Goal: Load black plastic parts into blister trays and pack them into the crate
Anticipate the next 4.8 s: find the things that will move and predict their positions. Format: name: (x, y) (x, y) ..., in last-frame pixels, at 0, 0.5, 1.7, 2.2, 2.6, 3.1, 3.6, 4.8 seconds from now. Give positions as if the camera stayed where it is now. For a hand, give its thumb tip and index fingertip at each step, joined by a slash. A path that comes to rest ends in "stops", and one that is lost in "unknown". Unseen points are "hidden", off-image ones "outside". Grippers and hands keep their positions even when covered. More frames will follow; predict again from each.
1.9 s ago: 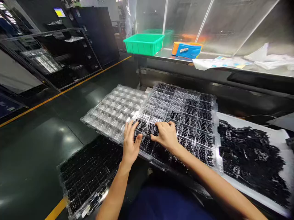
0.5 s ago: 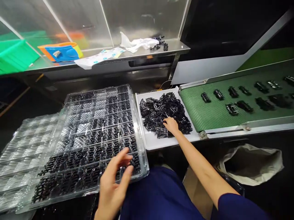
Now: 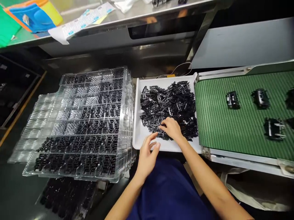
stack of black plastic parts: (162, 130) (160, 132) (138, 145) (156, 151) (168, 150) (175, 153) (173, 153) (155, 166)
left hand: (158, 142)/(157, 133) (156, 134)/(157, 128) (129, 141)/(131, 133) (154, 153)/(155, 138) (163, 145)/(164, 132) (184, 164)/(173, 136) (185, 165)/(181, 144) (157, 178)/(155, 155)
right hand: (161, 126)/(162, 126) (159, 126)/(159, 128) (147, 149)/(153, 132) (166, 153)/(164, 144) (181, 157)/(182, 155) (184, 161)/(184, 160) (183, 162)/(177, 161) (166, 172)/(164, 160)

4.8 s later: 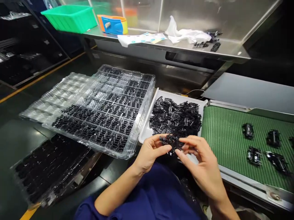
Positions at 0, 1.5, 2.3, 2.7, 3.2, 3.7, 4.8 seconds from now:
stack of black plastic parts: (171, 143) (123, 157) (120, 159) (119, 162) (113, 162) (132, 161) (202, 136)
left hand: (174, 148)/(172, 137) (119, 153)/(132, 149) (114, 159)/(133, 153) (113, 166)/(132, 159) (111, 167)/(126, 159) (135, 168)/(142, 164) (213, 137)/(208, 131)
right hand: (178, 150)/(179, 141) (130, 172)/(128, 145) (127, 170)/(124, 145) (126, 172)/(122, 147) (118, 181)/(121, 144) (125, 181)/(128, 146) (234, 128)/(238, 121)

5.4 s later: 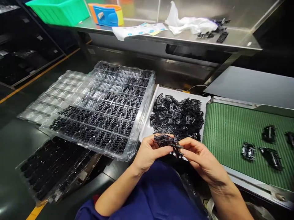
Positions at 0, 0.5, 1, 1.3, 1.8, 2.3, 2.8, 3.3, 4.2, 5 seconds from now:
stack of black plastic parts: (167, 142) (144, 142) (140, 142) (143, 143) (154, 154) (161, 156) (165, 156) (177, 160) (204, 159) (208, 154)
black plastic part: (272, 158) (272, 158) (272, 158) (272, 158) (272, 158) (272, 158) (272, 158) (272, 158) (264, 148) (245, 146)
left hand: (175, 149)/(172, 137) (149, 151)/(149, 137) (150, 149)/(149, 137) (150, 146)/(152, 140) (161, 160)/(164, 154) (170, 162)/(173, 153) (177, 165)/(178, 155) (190, 173)/(190, 160) (219, 171)/(215, 164) (226, 166)/(220, 157)
right hand: (180, 150)/(178, 146) (153, 146)/(155, 143) (149, 143)/(153, 144) (155, 146)/(159, 130) (161, 168)/(158, 142) (165, 169)/(163, 141) (168, 170)/(168, 141) (187, 160)/(183, 155) (239, 146)/(247, 147) (245, 148)/(241, 149)

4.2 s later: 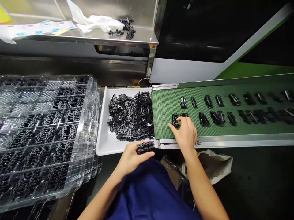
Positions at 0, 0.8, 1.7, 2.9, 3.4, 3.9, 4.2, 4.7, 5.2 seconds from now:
stack of black plastic parts: (145, 147) (145, 143) (159, 143) (149, 141) (145, 143) (148, 140) (150, 144) (149, 145) (168, 141)
black plastic part: (184, 117) (176, 121) (216, 157) (178, 138) (184, 143) hidden hidden hidden hidden
black plastic part: hidden hidden (179, 119) (179, 119) (179, 119) (179, 119) (179, 119) (179, 123) (212, 139)
left hand: (155, 152)/(155, 147) (157, 146)/(156, 139) (169, 147)/(166, 141) (160, 144)/(158, 137) (157, 147)/(156, 141) (159, 142)/(156, 137) (162, 148)/(158, 142) (159, 147)/(157, 142) (179, 147)/(174, 141)
right hand: (172, 122)/(177, 121) (176, 122)/(175, 123) (221, 161)/(216, 163) (185, 134)/(182, 133) (193, 138)/(191, 136) (238, 154)/(241, 156) (186, 121)/(187, 121) (178, 123)/(179, 120) (216, 149)/(226, 143)

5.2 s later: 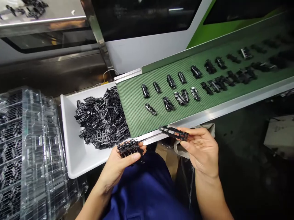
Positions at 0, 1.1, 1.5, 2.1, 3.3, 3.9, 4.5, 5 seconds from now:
stack of black plastic parts: (130, 149) (127, 162) (115, 166) outside outside hidden hidden hidden
black plastic part: (174, 132) (136, 162) (123, 165) hidden hidden hidden hidden hidden
handful of black plastic parts: hidden hidden hidden hidden hidden hidden (142, 111) (144, 120)
left hand: (140, 153)/(140, 144) (133, 167)/(140, 152) (125, 171)/(128, 157) outside outside unknown
right hand: (179, 142)/(187, 133) (146, 169)/(137, 157) (134, 169)/(119, 159) outside outside (71, 149)/(79, 134) (145, 116)/(149, 111) (151, 117)/(149, 119)

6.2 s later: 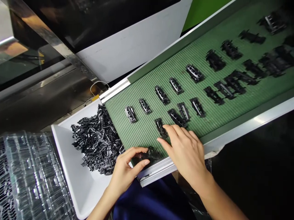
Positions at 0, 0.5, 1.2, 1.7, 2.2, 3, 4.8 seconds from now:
handful of black plastic parts: (148, 155) (148, 152) (149, 145) (158, 144) (171, 133) (190, 133) hidden
left hand: (148, 160)/(147, 151) (150, 153)/(143, 132) (142, 143)/(150, 135) (145, 127)/(165, 121) (161, 119)/(180, 112) (182, 117)/(207, 112) outside/(218, 194)
right hand: (162, 136)/(164, 130) (167, 151)/(155, 141) (177, 123)/(169, 117) (201, 110)/(198, 106) (217, 99)/(215, 98) (257, 69)/(255, 71) outside

